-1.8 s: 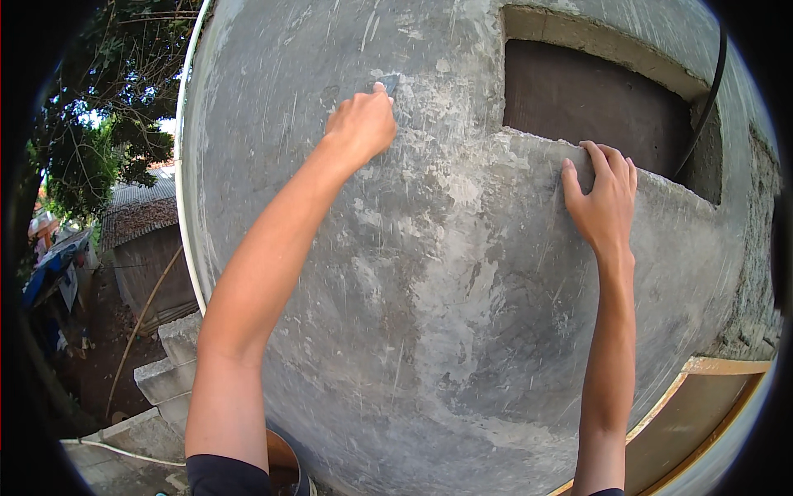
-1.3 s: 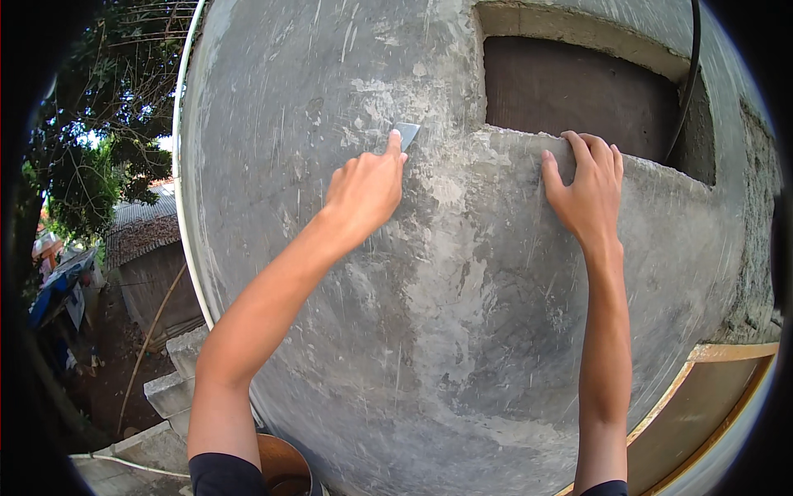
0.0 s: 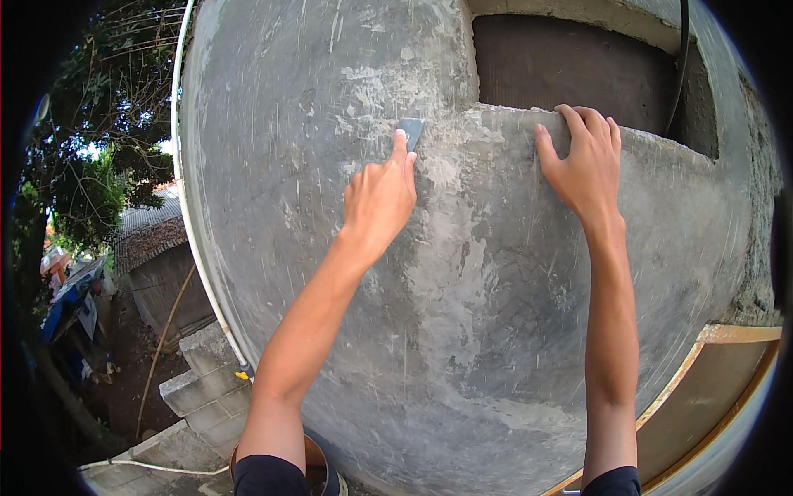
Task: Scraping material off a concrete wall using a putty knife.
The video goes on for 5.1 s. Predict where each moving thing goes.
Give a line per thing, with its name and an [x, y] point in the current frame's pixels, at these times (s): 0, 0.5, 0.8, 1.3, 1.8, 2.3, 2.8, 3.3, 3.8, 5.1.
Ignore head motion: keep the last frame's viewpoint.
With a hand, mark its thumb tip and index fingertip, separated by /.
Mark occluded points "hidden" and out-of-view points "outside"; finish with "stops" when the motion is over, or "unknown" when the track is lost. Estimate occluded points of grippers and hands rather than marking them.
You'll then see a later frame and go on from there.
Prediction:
metal putty knife: [408, 136] [379, 101] [410, 130] [401, 107] [403, 113] [380, 86] [412, 112] [406, 95] [406, 76] [355, 43]
left hand: [408, 157]/[397, 138] [390, 127]/[379, 111] [409, 148]/[398, 128] [400, 127]/[387, 108] [400, 130]/[389, 113] [388, 110]/[377, 91] [409, 127]/[397, 108] [402, 110]/[391, 92] [402, 94]/[392, 78] [355, 53]/[346, 46]
right hand: [545, 132]/[563, 110] [543, 130]/[561, 109] [545, 130]/[563, 108] [550, 132]/[567, 110] [548, 137]/[564, 110] [547, 150]/[553, 116] [535, 178]/[534, 151] [525, 189]/[523, 160] [517, 193]/[519, 167] [513, 197]/[517, 179]

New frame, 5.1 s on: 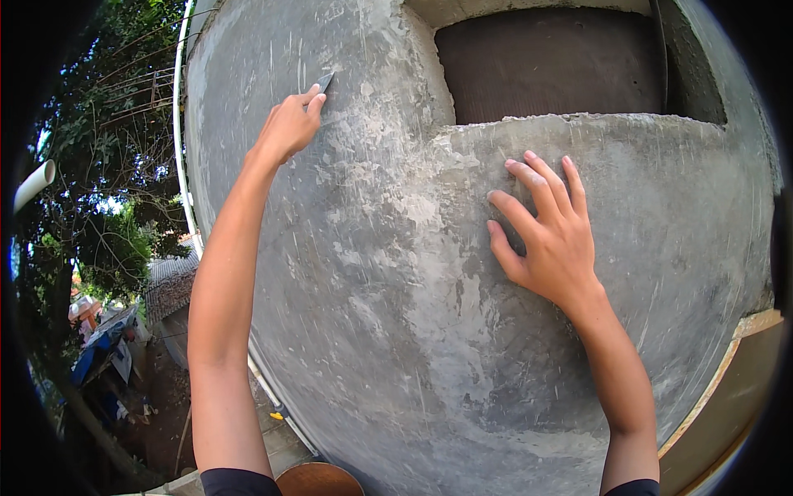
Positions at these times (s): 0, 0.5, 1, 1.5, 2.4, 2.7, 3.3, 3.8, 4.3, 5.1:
left hand: [322, 97]/[316, 90] [326, 93]/[318, 89] [326, 95]/[318, 89] [329, 88]/[326, 93] [329, 80]/[319, 76] [331, 87]/[320, 81] [329, 91]/[321, 87] [323, 87]/[314, 86] [332, 90]/[324, 89] [335, 86]/[327, 73]

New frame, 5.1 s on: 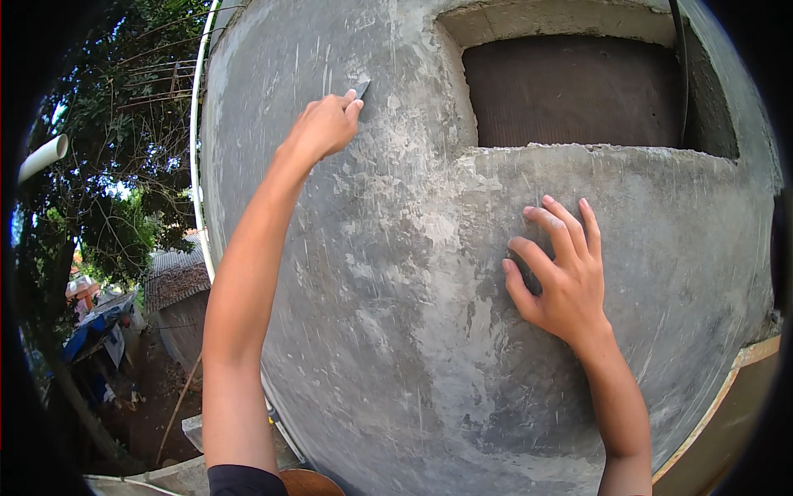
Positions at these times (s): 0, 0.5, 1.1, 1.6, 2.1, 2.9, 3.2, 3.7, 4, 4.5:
metal putty knife: [359, 91] [357, 96] [354, 90] [356, 94] [366, 189] [379, 456] [384, 492] outside [518, 441] [453, 226]
left hand: [358, 97]/[350, 83] [355, 103]/[346, 95] [353, 106]/[343, 105] [353, 101]/[345, 98] [357, 210]/[352, 188] [353, 494]/outside outside outside [424, 414]/[425, 398] [400, 202]/[392, 169]
right hand: [516, 262]/[522, 251] [511, 263]/[520, 252] [512, 265]/[523, 255] [512, 266]/[521, 257] [517, 263]/[522, 253] [528, 266]/[527, 253] [444, 432]/[448, 403] outside [504, 467]/[522, 438] [483, 273]/[456, 227]

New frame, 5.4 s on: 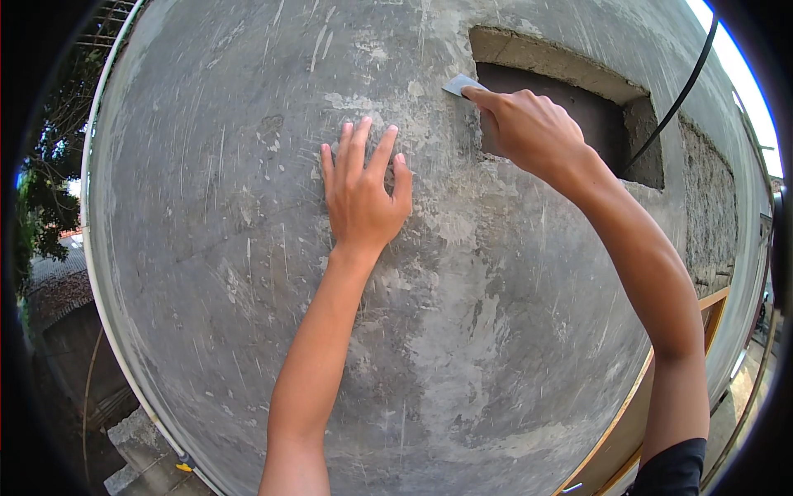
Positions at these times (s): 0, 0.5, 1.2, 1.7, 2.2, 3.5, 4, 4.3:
metal putty knife: [468, 91] [459, 80] [466, 88] [460, 77] [471, 86] [462, 107] [399, 101] [419, 137]
left hand: [397, 161]/[392, 130] [394, 162]/[388, 131] [403, 197]/[404, 166] [406, 207]/[408, 176] [383, 218]/[385, 184] [412, 297]/[425, 266] [442, 340]/[451, 312] [443, 342]/[452, 315]
right hand: [488, 106]/[472, 90] [488, 102]/[467, 87] [488, 105]/[474, 89] [484, 97]/[470, 81] [492, 104]/[477, 88] [488, 131]/[460, 109] [448, 128]/[410, 102] [465, 170]/[428, 138]

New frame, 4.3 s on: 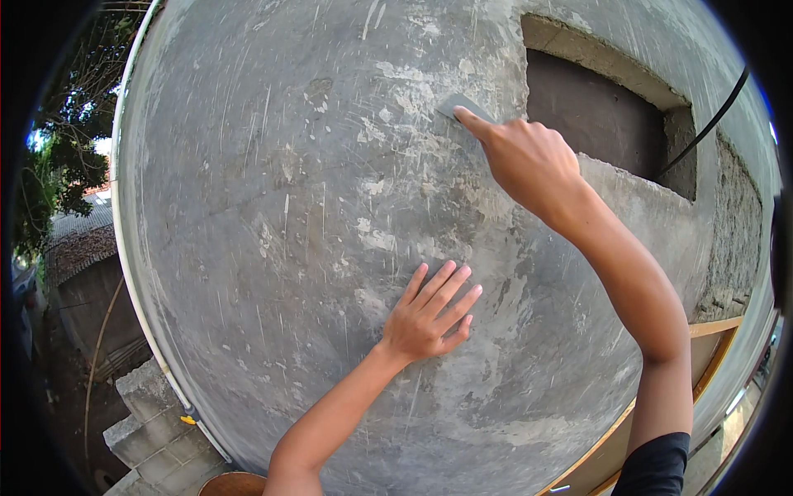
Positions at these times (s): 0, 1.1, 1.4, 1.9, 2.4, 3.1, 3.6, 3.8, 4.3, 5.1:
metal putty knife: [463, 113] [496, 186] [516, 212] [572, 237] [589, 253] [585, 244] [577, 205] [600, 224] [574, 226] [561, 214]
left hand: [464, 316]/[477, 291] [412, 326]/[403, 285] [395, 338]/[389, 297] [382, 347]/[375, 302] [490, 272]/[478, 210] [436, 317]/[428, 276] [434, 326]/[421, 291] [427, 325]/[407, 292] [443, 374]/[432, 345] [434, 374]/[432, 350]
right hand: [506, 150]/[472, 116] [539, 226]/[506, 193] [569, 242]/[525, 211] [595, 263]/[577, 226] [607, 278]/[594, 251] [602, 270]/[589, 243] [594, 226]/[582, 206] [612, 244]/[601, 221] [587, 246]/[573, 226] [576, 240]/[564, 218]

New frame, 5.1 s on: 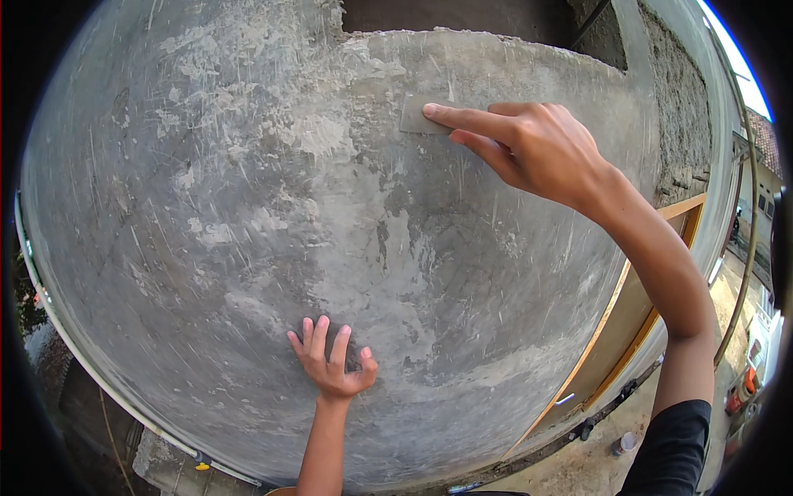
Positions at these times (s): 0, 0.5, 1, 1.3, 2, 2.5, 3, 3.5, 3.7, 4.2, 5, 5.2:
metal putty knife: [434, 118] [439, 141] [456, 141] [472, 139] [459, 132] [480, 153] [478, 157] [454, 162] [474, 163] [452, 159] [499, 194] [531, 245]
left hand: [361, 351]/[344, 328] [348, 356]/[335, 335] [357, 348]/[351, 328] [349, 351]/[341, 332] [346, 354]/[338, 335] [347, 354]/[339, 333] [346, 355]/[337, 333] [347, 354]/[338, 334] [348, 354]/[338, 334] [355, 374]/[334, 354] [356, 376]/[323, 350] [351, 379]/[320, 353]
right hand: [465, 145]/[440, 122] [472, 163]/[444, 141] [481, 162]/[455, 132] [492, 161]/[466, 133] [488, 159]/[459, 132] [507, 182]/[474, 149] [509, 185]/[481, 156] [496, 183]/[460, 158] [504, 188]/[474, 159] [490, 186]/[460, 160] [521, 223]/[498, 195] [554, 265]/[535, 236]

